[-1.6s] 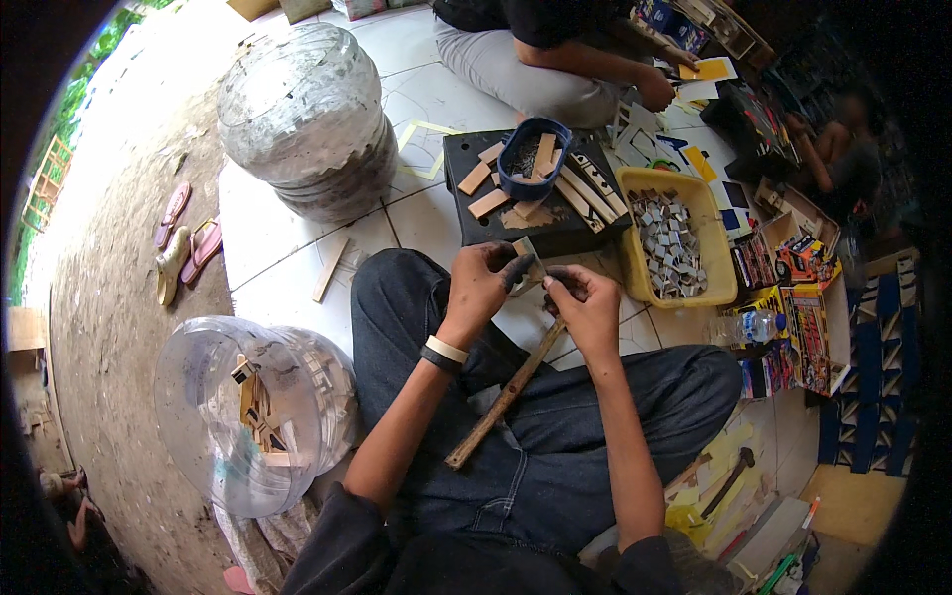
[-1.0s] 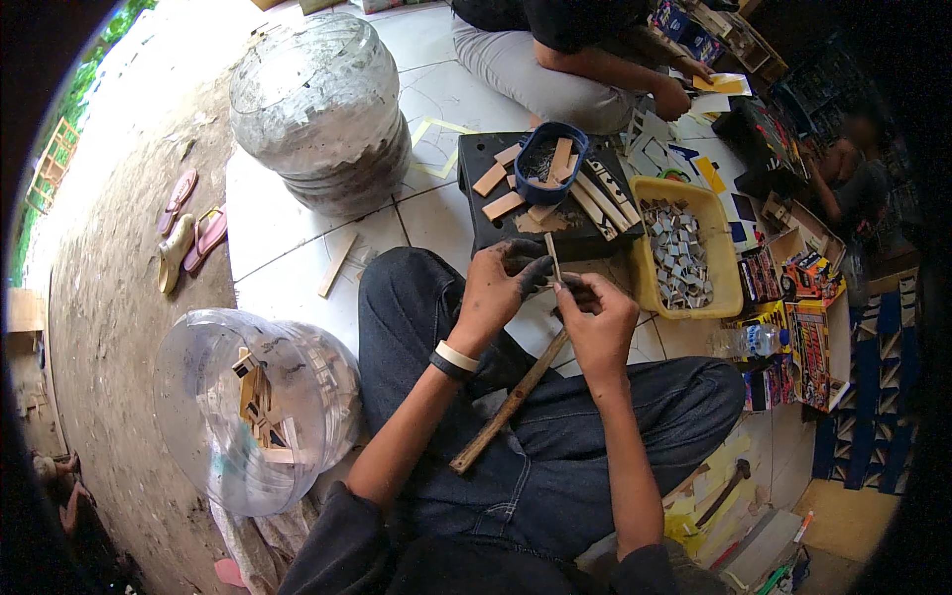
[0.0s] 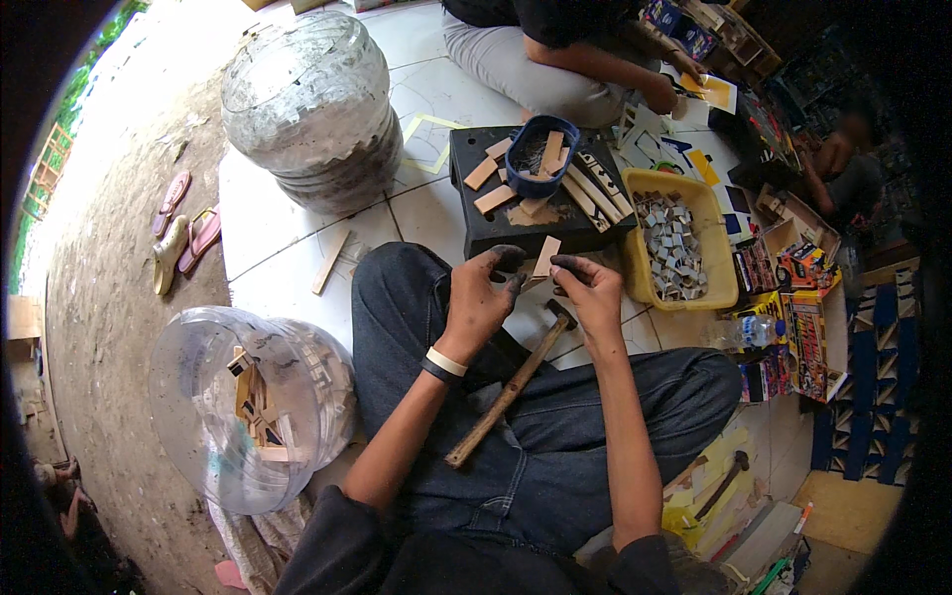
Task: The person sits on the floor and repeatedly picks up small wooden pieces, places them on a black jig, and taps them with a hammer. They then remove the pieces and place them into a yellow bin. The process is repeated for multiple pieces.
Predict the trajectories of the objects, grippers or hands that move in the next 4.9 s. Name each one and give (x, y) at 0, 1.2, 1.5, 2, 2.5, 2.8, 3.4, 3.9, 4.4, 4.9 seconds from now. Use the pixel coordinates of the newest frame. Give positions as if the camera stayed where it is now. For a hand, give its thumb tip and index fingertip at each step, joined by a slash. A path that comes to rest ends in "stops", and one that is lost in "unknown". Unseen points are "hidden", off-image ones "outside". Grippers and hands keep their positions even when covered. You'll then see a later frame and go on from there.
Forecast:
left hand: (518, 276)/(519, 253) (526, 282)/(534, 267) (526, 280)/(532, 266) (526, 278)/(535, 265) (532, 261)/(526, 249) (540, 249)/(527, 244) (530, 248)/(524, 240) (535, 249)/(522, 237) (537, 250)/(526, 238) (530, 243)/(522, 238)
right hand: (554, 267)/(551, 260) (543, 282)/(543, 272) (544, 283)/(546, 272) (542, 281)/(548, 270) (540, 281)/(548, 270) (540, 281)/(549, 271) (576, 254)/(578, 240) (565, 222)/(572, 211) (561, 214)/(566, 205) (572, 241)/(575, 228)

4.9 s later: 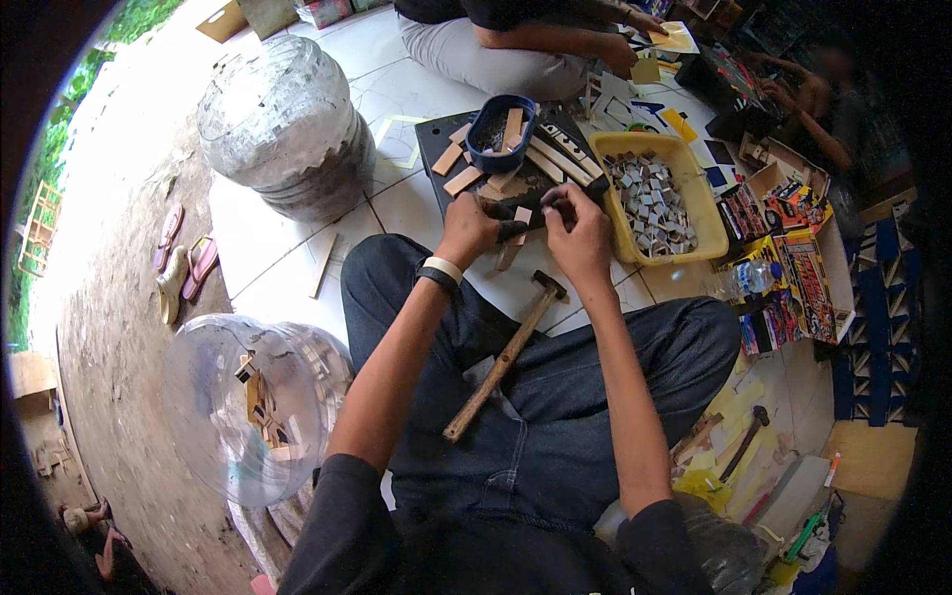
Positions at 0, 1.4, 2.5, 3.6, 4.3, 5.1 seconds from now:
hammer with wooden handle: (506, 357) (506, 357) (570, 376) (562, 310) (573, 287) (552, 300)
right hand: (546, 210)/(547, 197) (530, 242)/(522, 233) (551, 323)/(582, 288) (555, 378)/(578, 326) (563, 370)/(585, 320) (556, 368)/(571, 315)

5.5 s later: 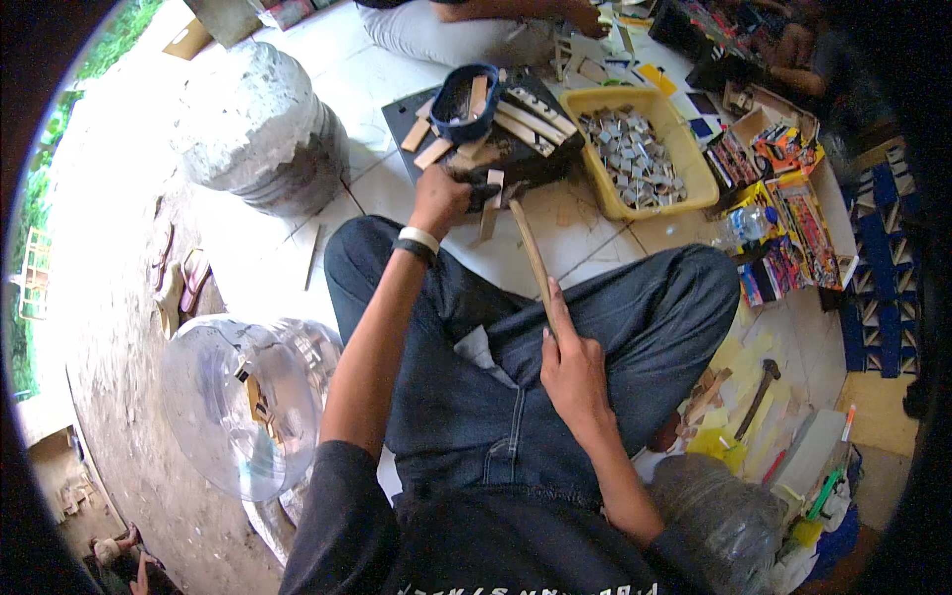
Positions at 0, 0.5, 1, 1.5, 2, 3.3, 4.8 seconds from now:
hammer with wooden handle: (537, 268) (558, 341) stops
U-shaped wooden frame: (491, 204) (480, 236) (501, 250) (515, 241) (503, 229) hidden (632, 166)
long wooden strip: (530, 122) (530, 122) (530, 122) (530, 122) (530, 122) (530, 122) (498, 177)
left hand: (478, 184)/(469, 187) (435, 198)/(447, 196) (442, 234)/(445, 205) (464, 232)/(459, 200) (453, 221)/(450, 204) (338, 292)/(339, 276) (418, 171)/(417, 160)
right hand: (545, 334)/(559, 279) (562, 267)/(576, 267) (566, 249)/(552, 237) (578, 244)/(565, 232) (570, 244)/(577, 212) (572, 141)/(575, 123) (490, 206)/(496, 191)

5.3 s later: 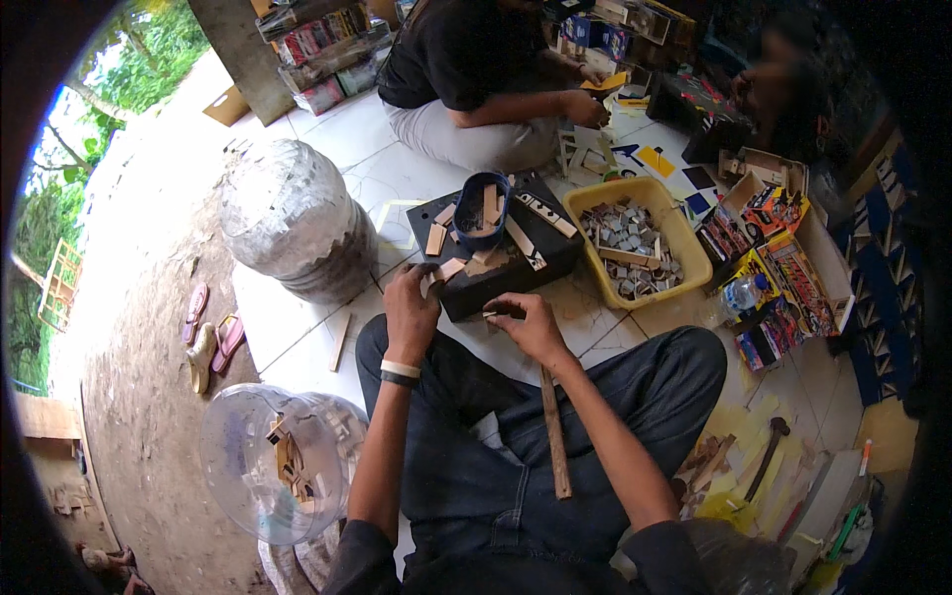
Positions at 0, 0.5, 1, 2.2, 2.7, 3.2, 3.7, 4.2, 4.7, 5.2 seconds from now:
short wooden slat: (440, 277) (479, 309) (485, 296) (503, 296) (503, 289) stops
left hand: (436, 287)/(436, 269) (465, 321)/(469, 303) (491, 322)/(481, 308) (488, 318)/(486, 304) stops
right hand: (489, 320)/(488, 309) (497, 317)/(497, 299) (498, 321)/(500, 307) (496, 311)/(504, 294) (493, 308)/(495, 290) (499, 309)/(499, 299) (500, 313)/(501, 302) stops

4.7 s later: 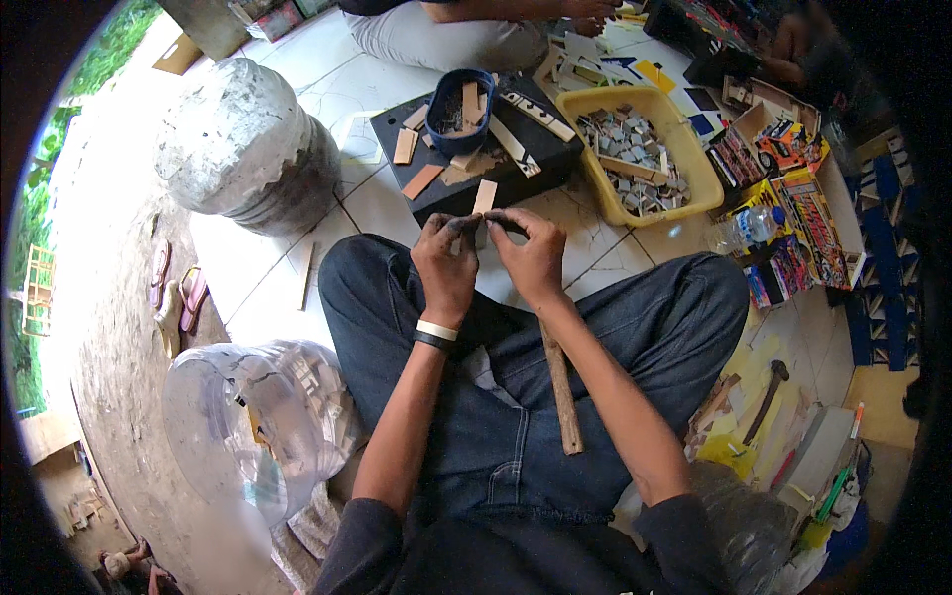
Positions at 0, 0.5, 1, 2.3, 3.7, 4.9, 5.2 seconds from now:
hammer with wooden handle: (561, 384) (561, 384) (561, 384) (561, 384) (561, 384) (527, 280) (526, 282)
left hand: (470, 230)/(474, 215) (470, 228)/(472, 215) (460, 220)/(464, 202) (458, 215)/(453, 199) (474, 224)/(472, 210) (477, 219)/(459, 201) (478, 219)/(458, 204)
right hand: (492, 225)/(494, 214) (491, 226)/(494, 213) (486, 230)/(488, 216) (484, 233)/(488, 216) (517, 230)/(526, 208) (546, 392)/(562, 330) (549, 383)/(558, 327)

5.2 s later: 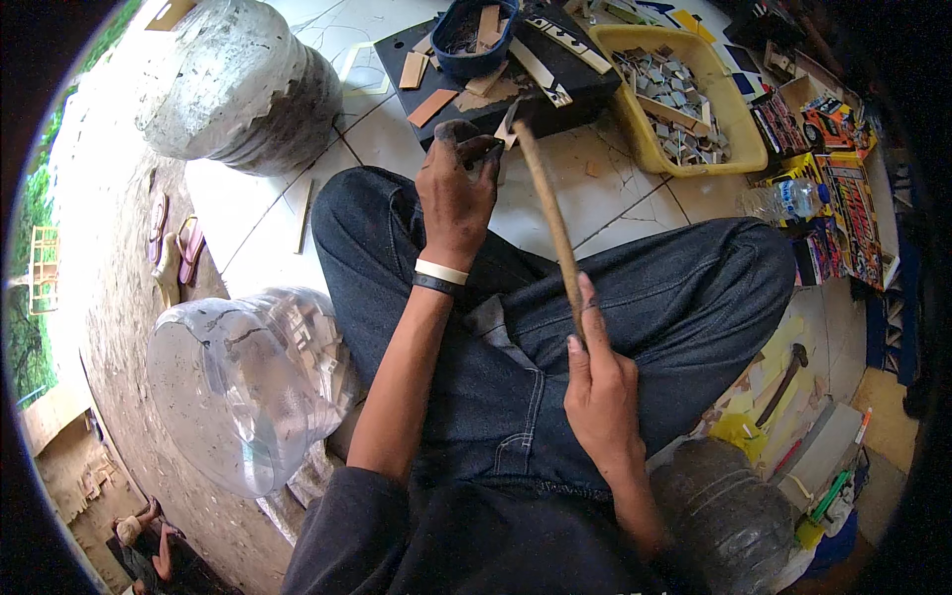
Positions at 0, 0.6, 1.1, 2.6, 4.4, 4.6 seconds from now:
hammer with wooden handle: (553, 226) (552, 240) (552, 244) (525, 282) (545, 251) (554, 237)
left hand: (497, 152)/(474, 134) (497, 152)/(474, 134) (498, 121)/(487, 109) (496, 130)/(484, 112) stops
right hand: (570, 344)/(586, 282) (562, 345)/(581, 281) (559, 347)/(577, 282) (534, 379)/(547, 322) (552, 369)/(572, 309) (555, 372)/(581, 313)

